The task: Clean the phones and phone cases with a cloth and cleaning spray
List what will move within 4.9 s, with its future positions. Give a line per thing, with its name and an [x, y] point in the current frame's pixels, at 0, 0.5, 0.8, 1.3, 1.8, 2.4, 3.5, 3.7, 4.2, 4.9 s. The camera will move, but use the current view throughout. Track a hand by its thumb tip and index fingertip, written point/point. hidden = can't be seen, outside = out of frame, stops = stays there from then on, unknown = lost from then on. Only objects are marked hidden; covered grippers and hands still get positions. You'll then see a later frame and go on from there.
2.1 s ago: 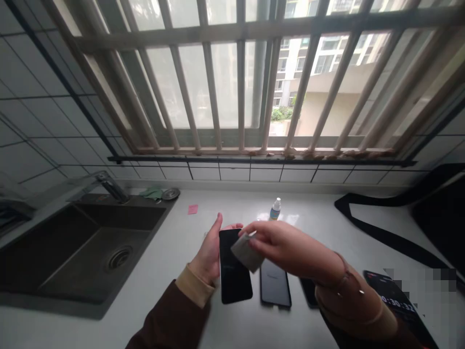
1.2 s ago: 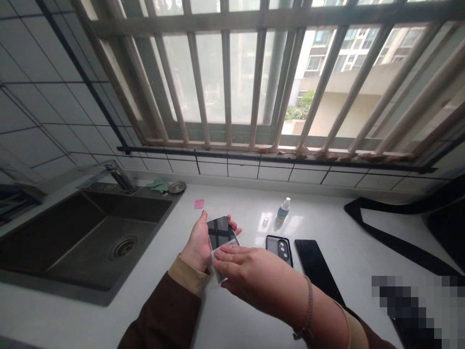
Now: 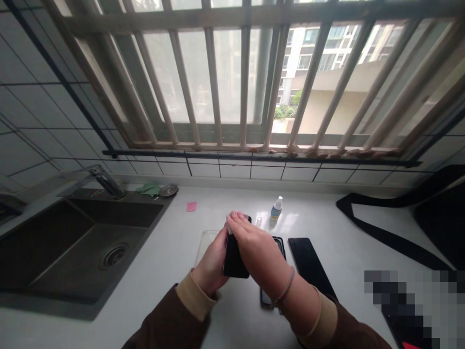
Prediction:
pale pink smartphone: [235, 252] [223, 234] [234, 243] [220, 232] [228, 235] [211, 225] [204, 228] [214, 229] [240, 248] [241, 250]
small grey cleaning cloth: [230, 222] [245, 210] [255, 203] [221, 245] [254, 207] [222, 246] [232, 246] [248, 230] [245, 217] [246, 217]
left hand: [230, 222]/[245, 217] [211, 216]/[230, 216] [228, 221]/[246, 226] [210, 217]/[229, 219] [218, 217]/[238, 219] [199, 217]/[214, 210] [184, 220]/[206, 209] [199, 215]/[218, 210] [238, 226]/[248, 231] [235, 224]/[253, 236]

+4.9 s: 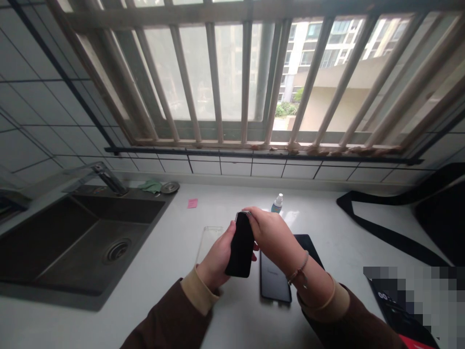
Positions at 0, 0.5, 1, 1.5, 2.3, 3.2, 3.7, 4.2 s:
pale pink smartphone: [241, 245] [241, 253] [236, 243] [213, 224] [206, 224] [195, 230] [203, 231] [206, 220]
small grey cleaning cloth: [246, 213] [236, 220] [225, 226] [213, 240] [203, 237] [230, 226] [226, 241] [236, 233]
left hand: [235, 220]/[253, 232] [238, 227]/[248, 229] [232, 221]/[238, 212] [207, 211]/[221, 219] [196, 214]/[215, 211] [189, 216]/[199, 204] [189, 211]/[206, 208] [197, 209]/[200, 204]
right hand: [250, 215]/[241, 214] [245, 229]/[231, 229] [241, 238]/[221, 239] [223, 263]/[215, 269] [218, 259]/[203, 256] [241, 232]/[225, 224] [226, 236]/[213, 233] [235, 222]/[230, 224]

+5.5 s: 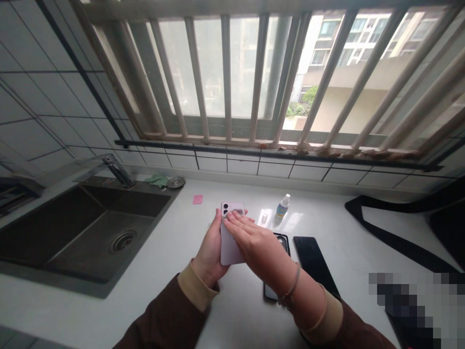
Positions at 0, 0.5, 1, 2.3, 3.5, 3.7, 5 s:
pale pink smartphone: [232, 236] [238, 245] [211, 221] [208, 209] [218, 231] [222, 230] [231, 228]
small grey cleaning cloth: [233, 215] [234, 213] [221, 240] [251, 220] [266, 214] [273, 211] [282, 211]
left hand: [223, 209]/[244, 210] [233, 213]/[248, 208] [196, 212]/[218, 206] [209, 210]/[212, 218] [226, 233]/[210, 233] [229, 233]/[213, 231] [238, 230]/[222, 229]
right hand: [237, 237]/[221, 223] [245, 228]/[230, 210] [230, 257]/[206, 251] [262, 231]/[250, 221] [275, 221]/[267, 218] [281, 218]/[272, 215] [288, 217]/[281, 217]

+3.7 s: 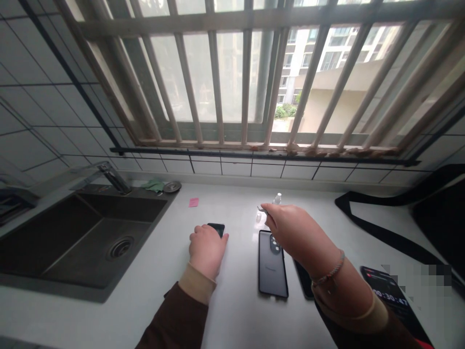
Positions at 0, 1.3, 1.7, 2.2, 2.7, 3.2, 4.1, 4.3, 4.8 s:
pale pink smartphone: [216, 231] [225, 228] [225, 228] [227, 229] [217, 232] stops
small grey cleaning cloth: [262, 209] [271, 209] [274, 236] [268, 233] [261, 230] [270, 207] [238, 207] [237, 215] [238, 220]
black-rimmed translucent phone case: [272, 264] [272, 264] [272, 264] [269, 263] [265, 261] [256, 242] [252, 243] [249, 238] [248, 239]
left hand: [224, 234]/[208, 233] [232, 230]/[217, 230] [231, 230]/[216, 229] [233, 231]/[224, 226] [256, 227]/[256, 220] [244, 218]/[264, 223] [238, 213]/[254, 208] [234, 213]/[249, 207] [236, 214]/[252, 212]
right hand: [270, 216]/[262, 213] [276, 214]/[271, 215] [278, 235]/[280, 243] unknown

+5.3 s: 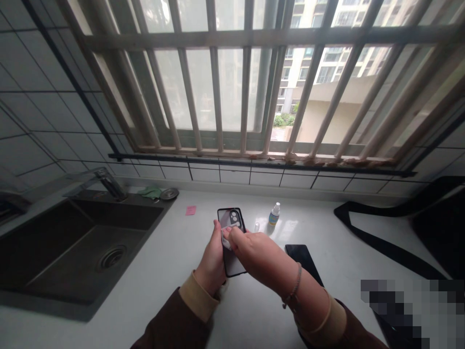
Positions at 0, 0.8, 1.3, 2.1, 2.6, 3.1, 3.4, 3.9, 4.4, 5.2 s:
small grey cleaning cloth: [227, 238] [269, 207] [236, 228] [261, 224] [236, 227] [236, 229] [236, 228] [229, 240] [232, 274] [234, 271]
black-rimmed translucent phone case: [232, 243] [240, 247] [237, 247] [239, 246] [239, 251] [238, 251] [238, 251] [236, 247] [234, 242] [230, 240]
left hand: [221, 218]/[246, 225] [229, 222]/[253, 232] [229, 223]/[247, 223] [228, 222]/[251, 228] [234, 224]/[251, 221] [234, 225]/[251, 224] [234, 225]/[251, 223] [230, 223]/[246, 227] [222, 221]/[245, 231] [219, 221]/[240, 227]
right hand: [233, 243]/[229, 245] [272, 211]/[271, 194] [244, 239]/[229, 225] [264, 220]/[257, 213] [241, 231]/[233, 224] [239, 230]/[232, 227] [239, 231]/[231, 223] [237, 245]/[224, 246] [242, 270]/[233, 280] [245, 267]/[237, 276]

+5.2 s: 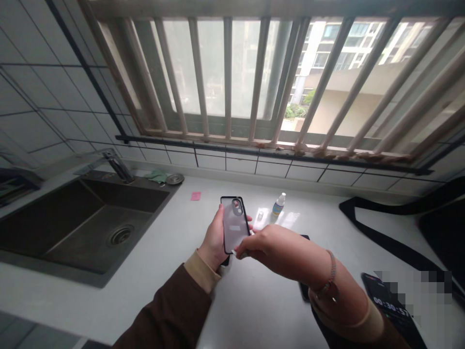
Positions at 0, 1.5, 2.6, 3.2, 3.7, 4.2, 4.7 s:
small grey cleaning cloth: [238, 253] [264, 200] [244, 241] [258, 194] [254, 202] [258, 202] [251, 205]
black-rimmed translucent phone case: [235, 225] [247, 235] [232, 223] [248, 237] [248, 237] [246, 236] [247, 240]
left hand: [225, 206]/[245, 213] [238, 210]/[257, 220] [219, 203]/[238, 211] [246, 213]/[257, 221] [246, 212]/[259, 224] [244, 210]/[258, 221] [248, 212]/[259, 224]
right hand: [249, 250]/[241, 258] [270, 208]/[262, 202] [252, 241]/[245, 251] [268, 201]/[257, 193] [261, 204]/[250, 203] [263, 206]/[253, 205] [259, 207]/[248, 203]

